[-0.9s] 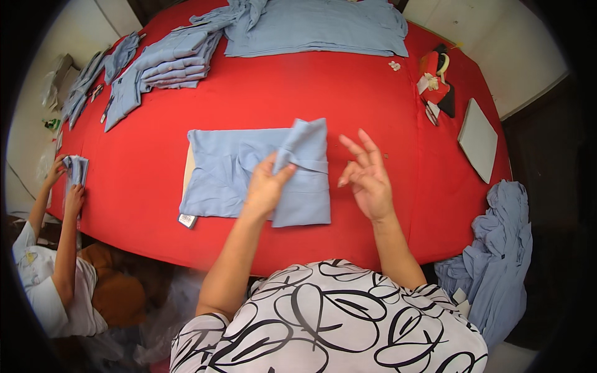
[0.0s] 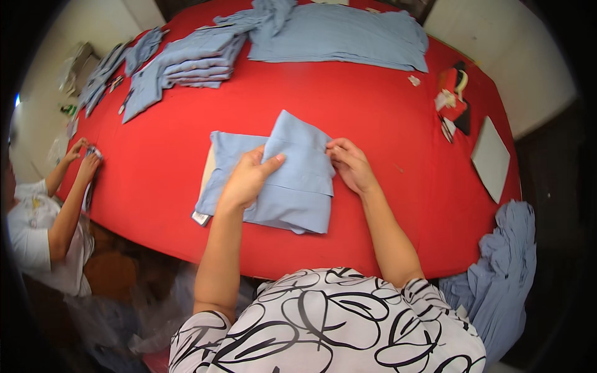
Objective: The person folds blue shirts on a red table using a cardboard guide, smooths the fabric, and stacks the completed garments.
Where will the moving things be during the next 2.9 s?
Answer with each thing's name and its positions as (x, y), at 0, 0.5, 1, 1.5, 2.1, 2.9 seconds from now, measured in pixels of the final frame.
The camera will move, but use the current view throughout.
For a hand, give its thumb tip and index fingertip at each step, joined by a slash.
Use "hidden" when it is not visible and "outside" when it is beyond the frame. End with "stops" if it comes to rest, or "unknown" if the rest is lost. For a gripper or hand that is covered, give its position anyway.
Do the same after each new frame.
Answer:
light blue shirt folded around a cardboard guide: (275, 182) (243, 179) (249, 177) (248, 178) (281, 184) (317, 173)
left hand: (286, 155)/(290, 151) (205, 161)/(195, 154) (210, 158)/(201, 157) (205, 158)/(199, 159) (233, 192)/(229, 183) (270, 194)/(262, 189)
right hand: (333, 150)/(329, 145) (314, 182)/(310, 174) (287, 179)/(293, 174) (297, 147)/(299, 150) (320, 172)/(332, 146) (284, 153)/(288, 129)

